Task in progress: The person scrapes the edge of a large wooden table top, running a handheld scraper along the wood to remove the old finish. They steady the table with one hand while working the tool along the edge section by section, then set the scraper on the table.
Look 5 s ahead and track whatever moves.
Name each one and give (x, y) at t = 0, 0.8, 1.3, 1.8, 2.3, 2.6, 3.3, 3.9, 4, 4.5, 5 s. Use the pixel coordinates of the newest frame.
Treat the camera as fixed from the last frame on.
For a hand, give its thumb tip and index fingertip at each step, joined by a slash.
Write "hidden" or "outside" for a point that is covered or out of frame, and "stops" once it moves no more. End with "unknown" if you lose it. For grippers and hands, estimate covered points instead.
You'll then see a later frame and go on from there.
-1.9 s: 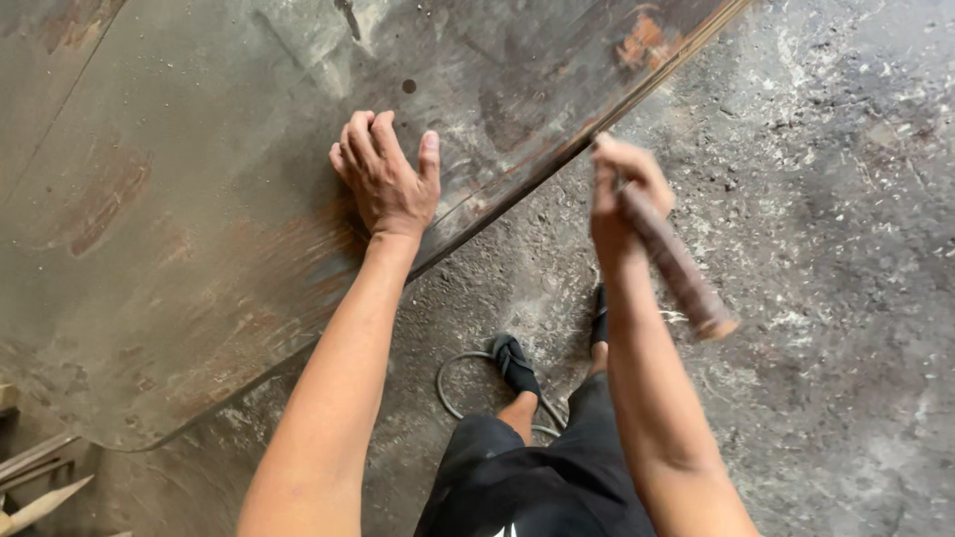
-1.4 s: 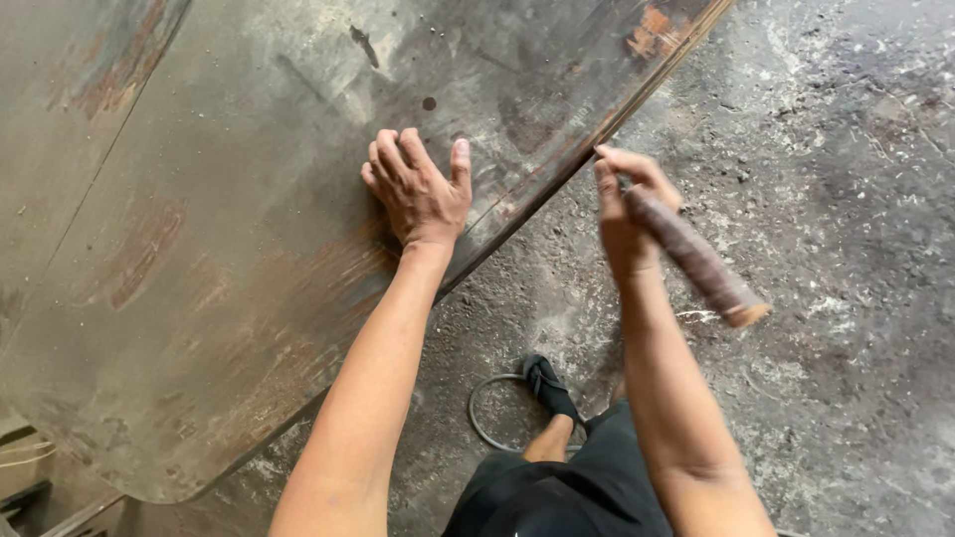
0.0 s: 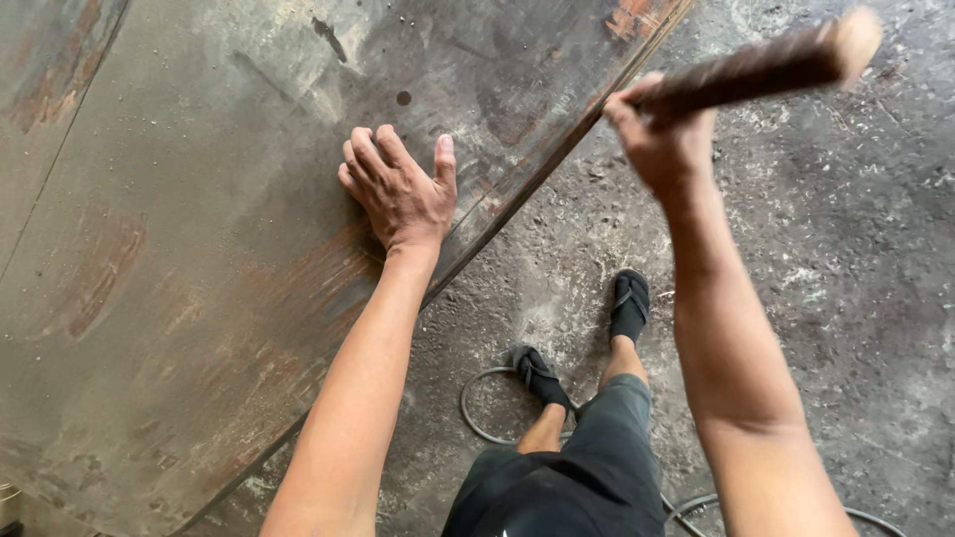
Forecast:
scraper with thick dark reddish-brown handle: (739, 75) (595, 365) (606, 378) (496, 472) (406, 535) outside (433, 473) (429, 409) (398, 418) (415, 427) (367, 417)
left hand: (445, 136)/(387, 128) (450, 125)/(405, 118) (503, 416)/(483, 404) (443, 507)/(485, 493) (394, 530)/(409, 520) outside/(449, 536) (173, 480)/(116, 478) (193, 443)/(124, 418) (190, 448)/(118, 422) (188, 446)/(116, 423) (180, 442)/(114, 417)
right hand: (600, 109)/(607, 118) (510, 313)/(510, 309) (527, 372)/(525, 370) (461, 449)/(442, 447) (378, 503)/(359, 496) (372, 536)/(355, 525) (360, 421)/(363, 423) (331, 370)/(331, 371) (309, 391)/(312, 391) (315, 390)/(319, 388) (286, 407)/(289, 404)

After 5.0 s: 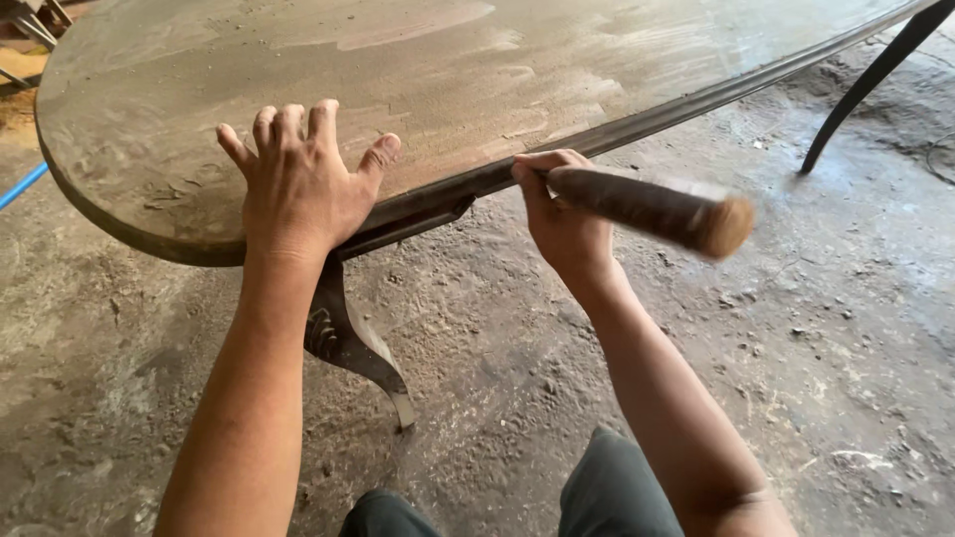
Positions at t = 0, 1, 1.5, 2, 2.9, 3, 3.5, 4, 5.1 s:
scraper with thick dark reddish-brown handle: (634, 201) (693, 187) (776, 71) (723, 137) outside outside (760, 15) outside outside
left hand: (389, 142)/(325, 104) (391, 141)/(320, 104) (390, 138)/(321, 104) (392, 145)/(331, 108) (669, 171)/(625, 172) outside/(861, 159) (757, 69)/(723, 70) (778, 6)/outside outside
right hand: (540, 156)/(544, 157) (568, 139)/(569, 140) (596, 124)/(588, 133) (582, 138)/(582, 154) outside outside (903, 136)/(916, 128) outside outside

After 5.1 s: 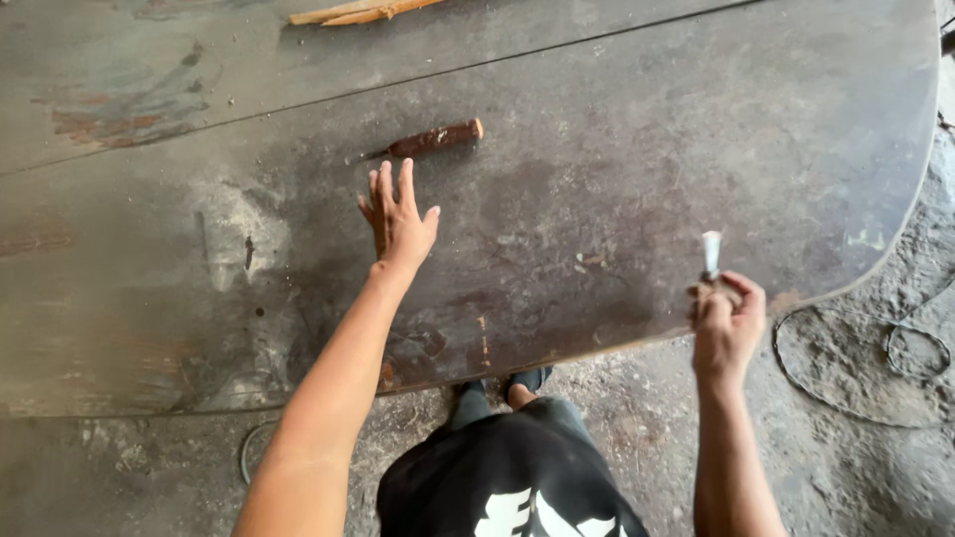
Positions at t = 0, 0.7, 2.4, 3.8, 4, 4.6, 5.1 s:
scraper with tan wooden handle and flared blade: (712, 277) (537, 455) (795, 321) (738, 313) (909, 280) (783, 331) (930, 273)
left hand: (437, 208)/(406, 155) (555, 413)/(555, 405) (580, 280)/(558, 252) (568, 280)/(555, 253) stops
right hand: (716, 294)/(722, 275) (572, 436)/(569, 412) (735, 291)/(733, 302) (700, 291)/(685, 294) (793, 280)/(769, 292) (716, 307)/(707, 311) (783, 245)/(809, 271)

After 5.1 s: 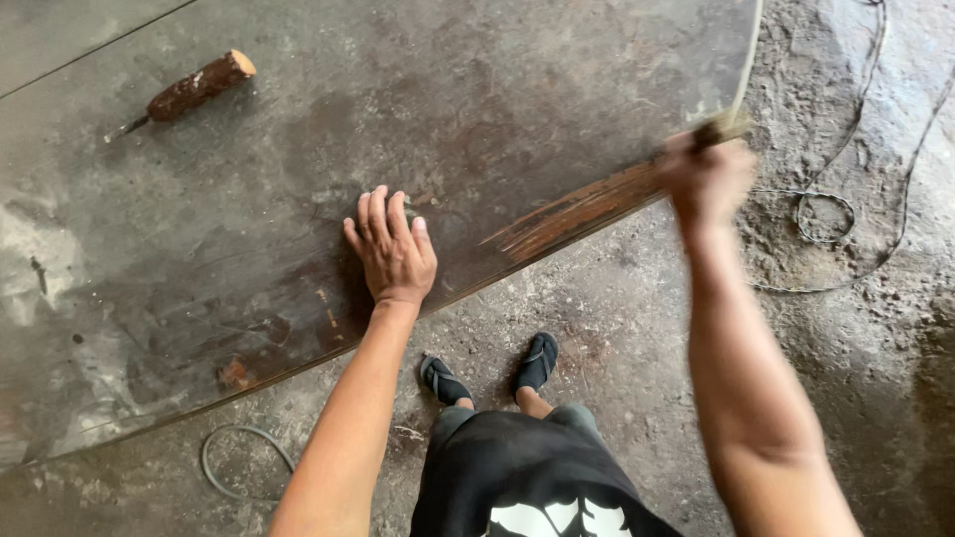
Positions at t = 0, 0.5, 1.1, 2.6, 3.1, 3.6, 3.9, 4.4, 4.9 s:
scraper with tan wooden handle and flared blade: (712, 134) (605, 186) (654, 193) (741, 123) (650, 149) (481, 253) (669, 157) (557, 228) (496, 271)
left hand: (419, 220)/(400, 195) (420, 222)/(401, 195) (420, 219)/(399, 193) (425, 220)/(399, 195) (424, 220)/(402, 195) (420, 218)/(398, 193) (424, 218)/(400, 194) (423, 201)/(406, 183) (280, 254)/(249, 237)
right hand: (623, 133)/(661, 157) (603, 177)/(590, 187) (624, 192)/(605, 203) (677, 134)/(661, 143) (632, 149)/(619, 173) (493, 244)/(496, 236) (643, 151)/(630, 167) (548, 219)/(548, 231) (487, 266)/(466, 267)

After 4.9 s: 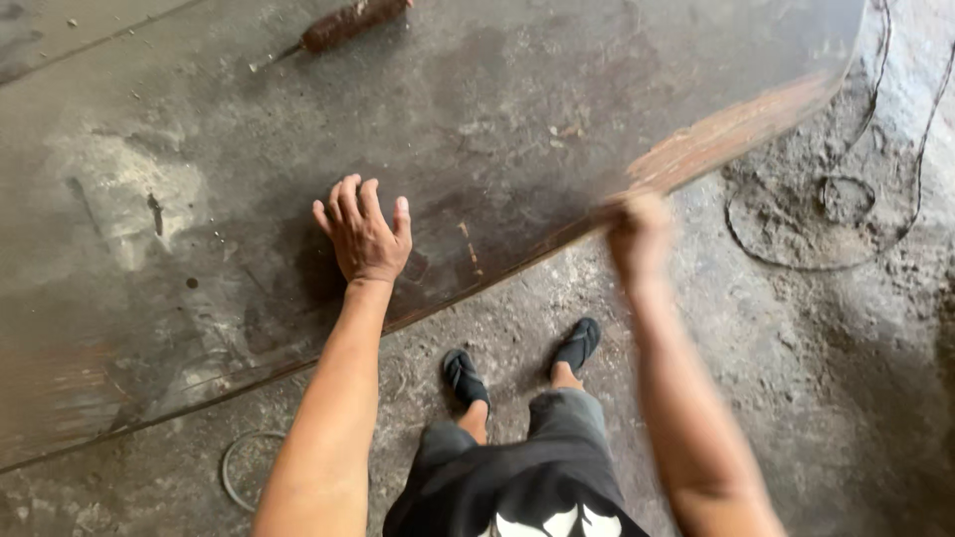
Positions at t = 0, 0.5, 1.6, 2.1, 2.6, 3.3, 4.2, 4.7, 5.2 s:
scraper with tan wooden handle and flared blade: (627, 209) (534, 280) (638, 197) (492, 275) (571, 239) (516, 258) (464, 288) (667, 196) (566, 245)
right hand: (614, 207)/(596, 207) (568, 246)/(554, 247) (621, 185)/(602, 196) (523, 240)/(523, 236) (563, 243)/(547, 231) (508, 242)/(513, 252) (497, 258)/(492, 258) (606, 213)/(601, 224) (581, 232)/(567, 235)

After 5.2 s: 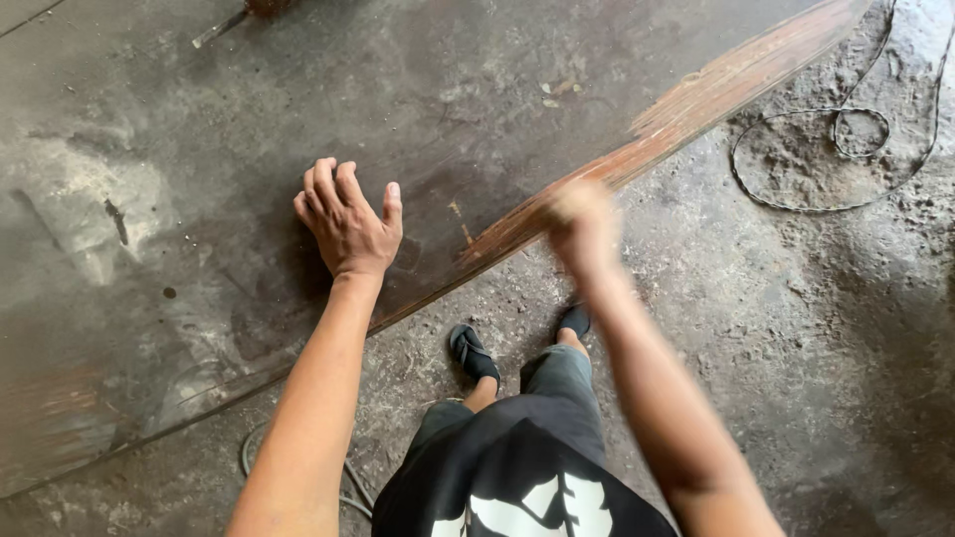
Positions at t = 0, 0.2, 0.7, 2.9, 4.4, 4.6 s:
scraper with tan wooden handle and flared blade: (569, 210) (695, 130) (563, 236) (480, 239) (748, 79) (534, 190)
right hand: (584, 195)/(570, 200) (649, 128)/(641, 150) (562, 222)/(550, 224) (536, 187)/(526, 194) (657, 98)/(646, 122) (534, 170)/(524, 193)

